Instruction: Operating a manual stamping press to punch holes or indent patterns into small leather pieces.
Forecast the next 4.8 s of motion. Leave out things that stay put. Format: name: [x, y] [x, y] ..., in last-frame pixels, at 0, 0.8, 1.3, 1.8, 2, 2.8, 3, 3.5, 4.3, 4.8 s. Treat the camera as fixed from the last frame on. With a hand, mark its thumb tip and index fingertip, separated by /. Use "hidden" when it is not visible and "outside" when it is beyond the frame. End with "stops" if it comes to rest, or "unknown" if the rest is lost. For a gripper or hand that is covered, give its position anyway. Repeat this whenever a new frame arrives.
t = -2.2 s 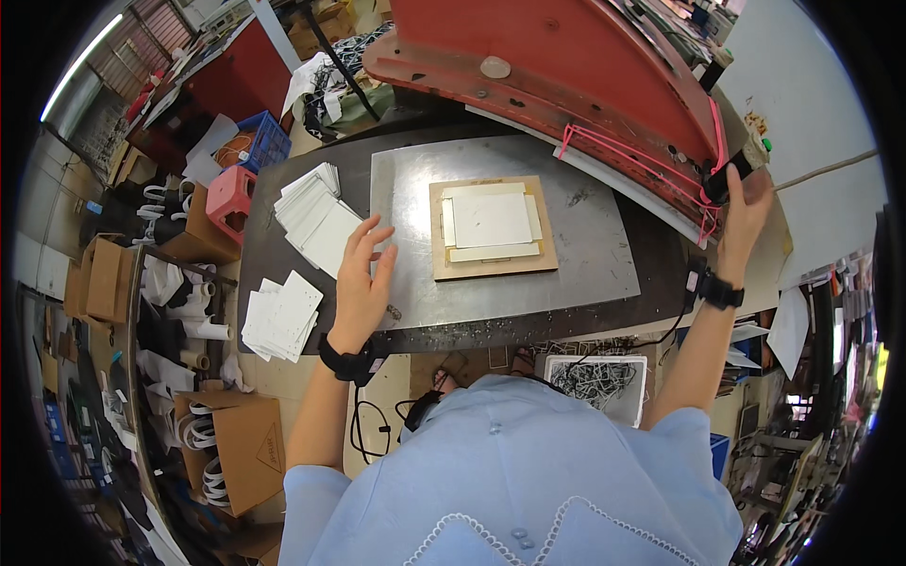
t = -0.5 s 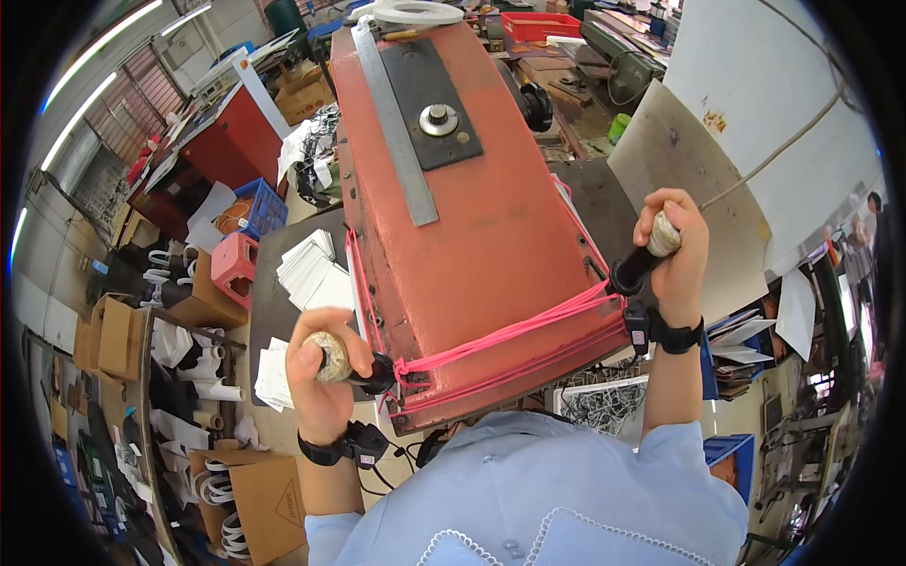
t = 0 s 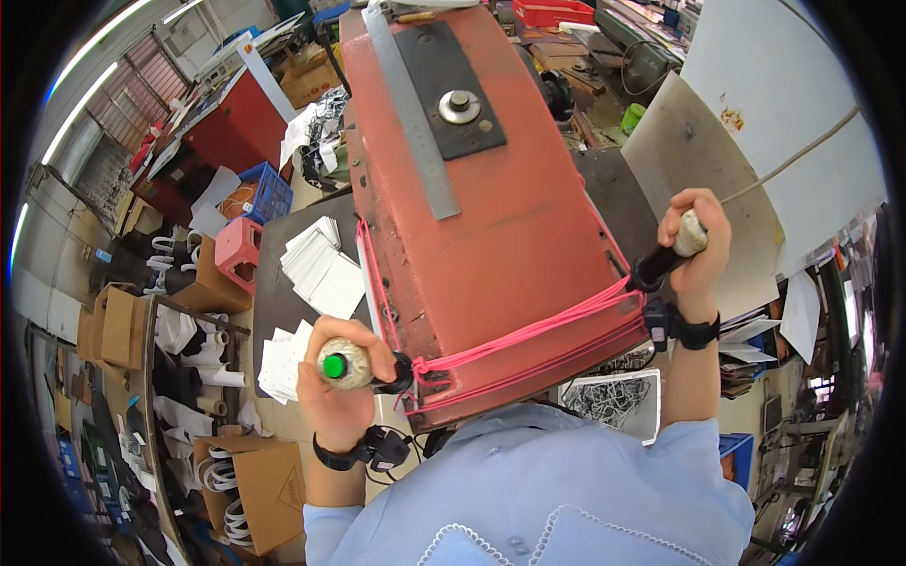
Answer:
red press swing arm: [481, 212] [556, 142] [546, 115] stops
white leather piece: [478, 259] [478, 259] [478, 259] [480, 258] [484, 257] [486, 321] [492, 342] [501, 328] [478, 336] [475, 316]
thin white leather trim scrap: hidden hidden hidden hidden hidden hidden hidden [490, 313] [470, 404] hidden
left hand: [295, 359]/[366, 342] [466, 306]/[459, 272] [461, 288]/[438, 262] [467, 270]/[451, 253] [461, 266]/[444, 241] [448, 321]/[447, 310] [462, 341]/[469, 335] [477, 335]/[482, 333] [466, 325]/[477, 312] [464, 310]/[472, 292]
right hand: [704, 202]/[678, 202] [710, 235]/[665, 214] [613, 246]/[624, 213] [515, 289]/[520, 264] [517, 291]/[522, 262] [517, 312]/[512, 311] [519, 323]/[512, 320] [521, 345]/[513, 318] [500, 415]/[483, 408] [653, 410]/[652, 389]

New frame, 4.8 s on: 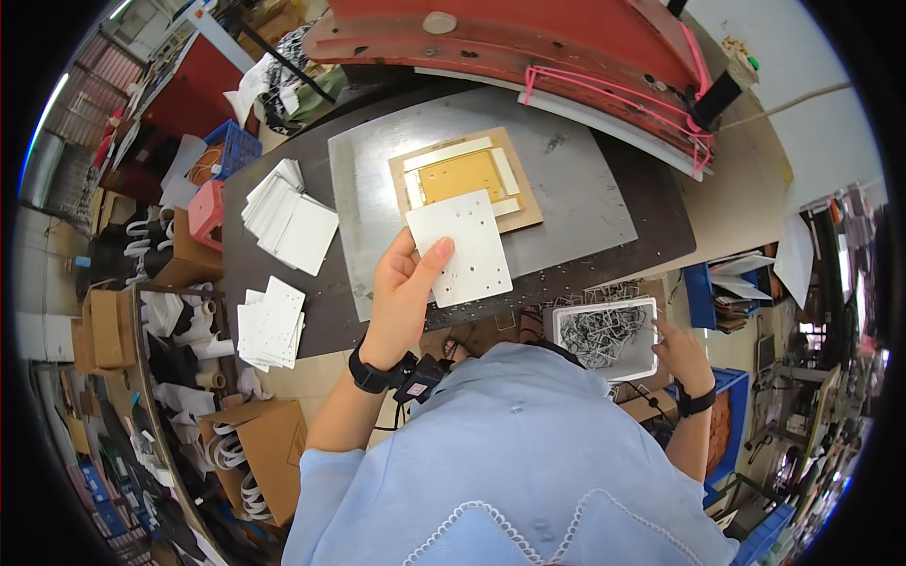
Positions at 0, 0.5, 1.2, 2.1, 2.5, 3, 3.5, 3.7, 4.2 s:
white leather piece: [459, 249] [504, 282] [517, 306] [468, 258] [455, 252] [397, 270] [384, 308] [402, 297] [456, 272]
left hand: [444, 243]/[453, 221] [502, 280]/[506, 246] [507, 305]/[508, 266] [447, 223]/[451, 221] [424, 226]/[429, 222] [351, 241]/[359, 234] [334, 282]/[338, 275] [343, 271]/[347, 263] [420, 246]/[418, 226]
right hand: [658, 347]/[656, 324] [560, 261]/[546, 239] [553, 265]/[537, 255] [498, 271]/[497, 228] [476, 270]/[470, 236] outside outside outside [486, 276]/[468, 239]

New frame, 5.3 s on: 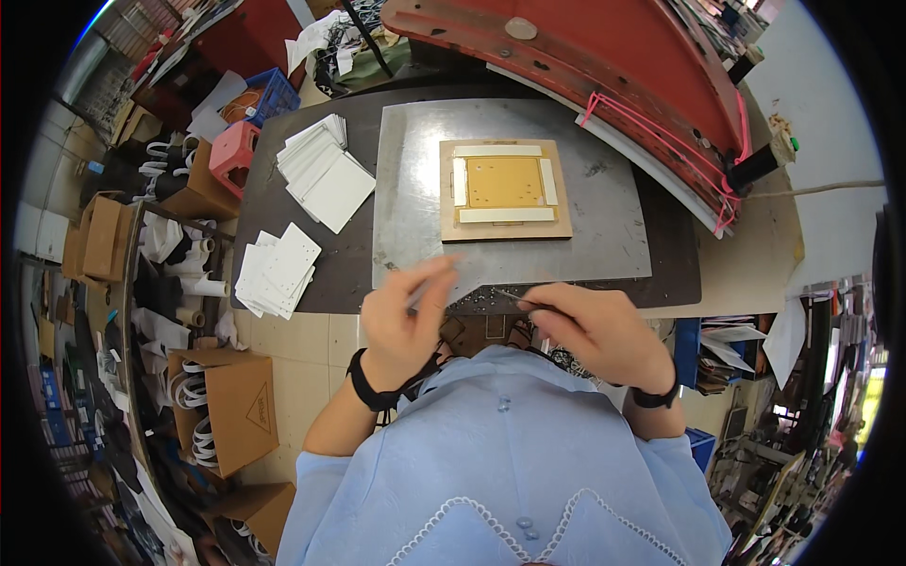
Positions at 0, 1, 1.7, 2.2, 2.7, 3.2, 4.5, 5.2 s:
wooden cutting die with yellow centre: [504, 187] [504, 187] [504, 187] [504, 187] [504, 187] [504, 187] [457, 291] [497, 295]
left hand: [442, 277]/[436, 260] [394, 259]/[381, 229] [429, 261]/[415, 234] [437, 256]/[425, 226] [440, 253]/[428, 225] [435, 216]/[420, 197] [400, 338]/[385, 304] [426, 332]/[427, 317]
right hand: [542, 316]/[530, 300] [723, 77]/[705, 65] outside outside outside [584, 225]/[588, 212] [529, 338]/[535, 297] [581, 323]/[571, 295]

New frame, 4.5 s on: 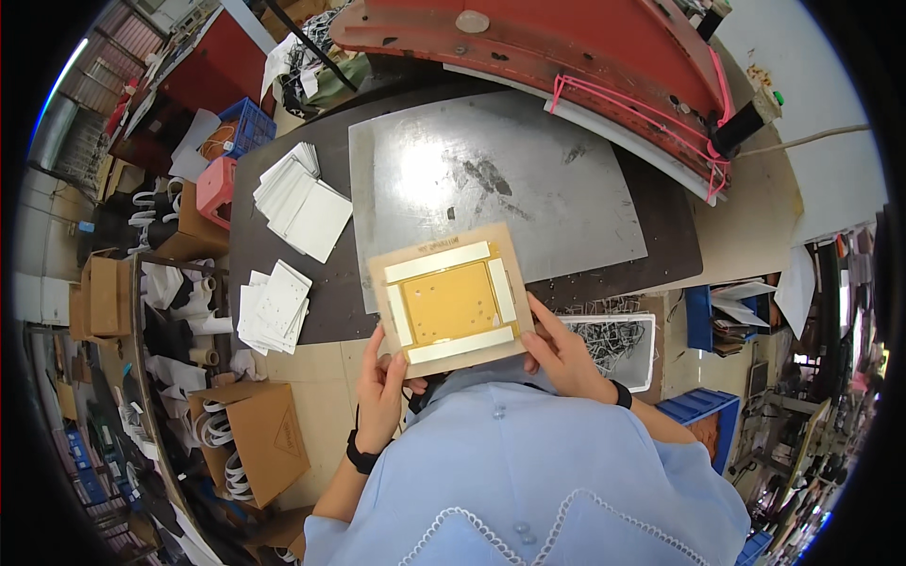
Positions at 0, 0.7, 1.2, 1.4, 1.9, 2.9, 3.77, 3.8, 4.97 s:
wooden cutting die with yellow centre: [449, 301] [486, 303] [478, 221] [479, 225] [480, 228] [484, 230] [483, 229] [483, 229] [489, 215]
left hand: [400, 357]/[382, 325] [421, 350]/[422, 334] [422, 233]/[374, 195] [460, 243]/[402, 205] [441, 249]/[401, 210] [431, 248]/[401, 205] [434, 249]/[396, 203] [431, 248]/[396, 204] [417, 269]/[417, 246]
right hand: [528, 338]/[529, 295] [576, 318]/[564, 290] [558, 205]/[550, 182] [527, 231]/[571, 180] [532, 243]/[578, 186] [579, 236]/[579, 183] [546, 234]/[568, 189] [546, 231]/[565, 190] [586, 231]/[572, 224]

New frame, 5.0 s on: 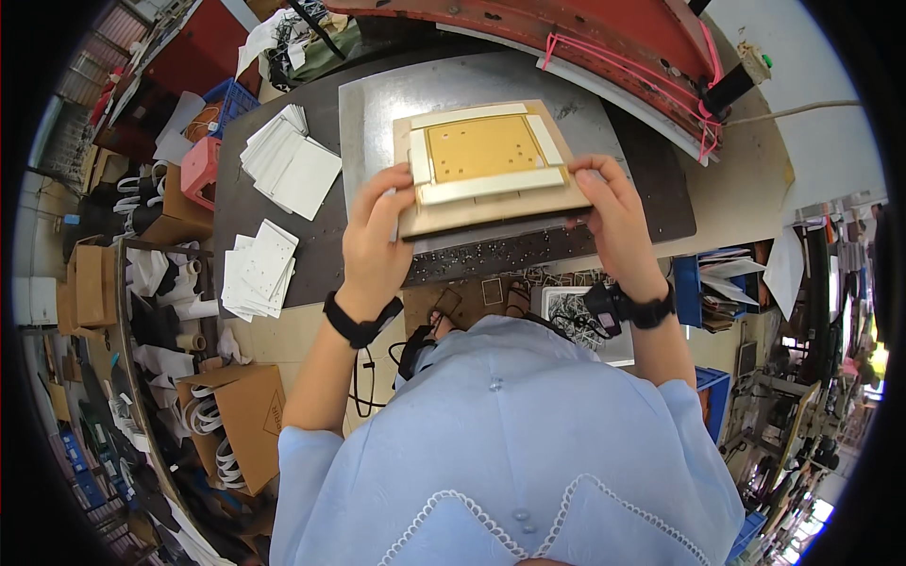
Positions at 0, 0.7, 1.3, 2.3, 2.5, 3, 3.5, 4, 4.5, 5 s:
red press swing arm: [573, 20] [573, 20] [573, 20] [573, 20] [573, 20] [573, 20] [573, 20] [573, 20] [573, 20] outside
wooden cutting die with yellow centre: [484, 160] [493, 143] [485, 137] stops
white leather piece: [307, 177] [307, 177] [308, 181] [510, 200] [522, 137] [487, 132] stops
left hand: [409, 219]/[410, 191] [506, 274]/[512, 256] [310, 205]/[275, 188] [451, 204]/[447, 183] [444, 164]/[443, 136] [448, 163]/[447, 141] [451, 161]/[450, 133] [455, 165]/[450, 130] [393, 181]/[386, 152] [507, 251]/[521, 224]
right hand: [582, 178]/[567, 173] [562, 170]/[561, 150] [554, 191]/[557, 147] [547, 202]/[546, 211] [556, 135]/[553, 143] [516, 126]/[521, 135] [525, 135]/[521, 122] [519, 137]/[519, 130] [750, 74]/[771, 80] [708, 102]/[721, 87]

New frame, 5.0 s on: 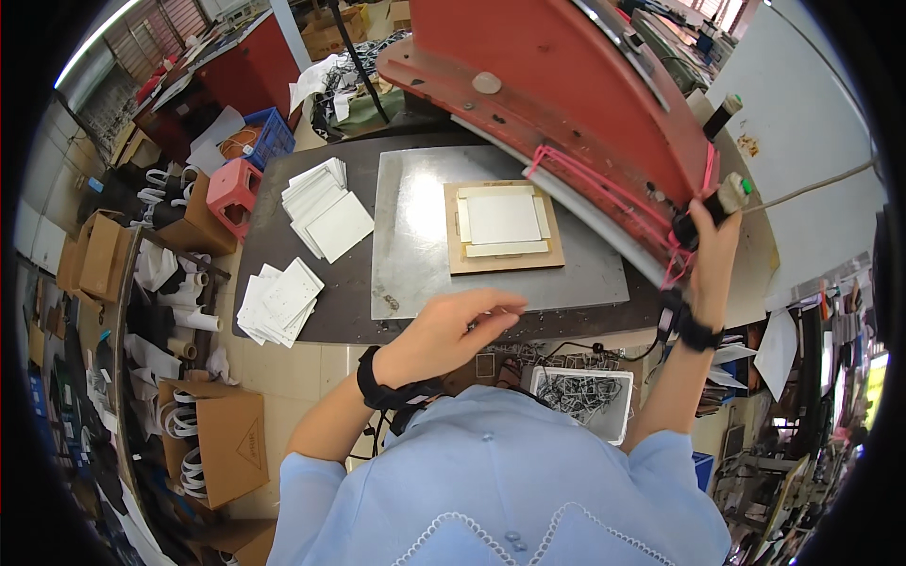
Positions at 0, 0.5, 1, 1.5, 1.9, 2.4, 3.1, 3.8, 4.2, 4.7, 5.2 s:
red press swing arm: [566, 92] [550, 139] [522, 156] [525, 165] [546, 146] [595, 123] [583, 91] stops
white leather piece: [503, 218] [503, 218] [503, 218] [503, 218] [503, 218] [503, 218] [500, 218] [464, 258] [286, 300] [267, 297] [267, 297]
left hand: [507, 323]/[522, 303] [615, 340]/[591, 217] [348, 267]/[399, 241] [344, 274]/[396, 266] [592, 356]/[571, 213] [481, 271]/[475, 226] [480, 282]/[477, 236] [444, 265]/[441, 254] [275, 292]/[261, 269] [345, 247]/[328, 214] [328, 233]/[305, 219]
right hand: [697, 202]/[712, 187] [765, 184]/[753, 168] [726, 191]/[703, 188] [716, 200]/[696, 201] [754, 164]/[737, 155] [712, 212]/[717, 186] [530, 235]/[537, 227] [520, 262]/[517, 243] [502, 217]/[499, 214] [506, 195]/[509, 193] [655, 360]/[655, 354]

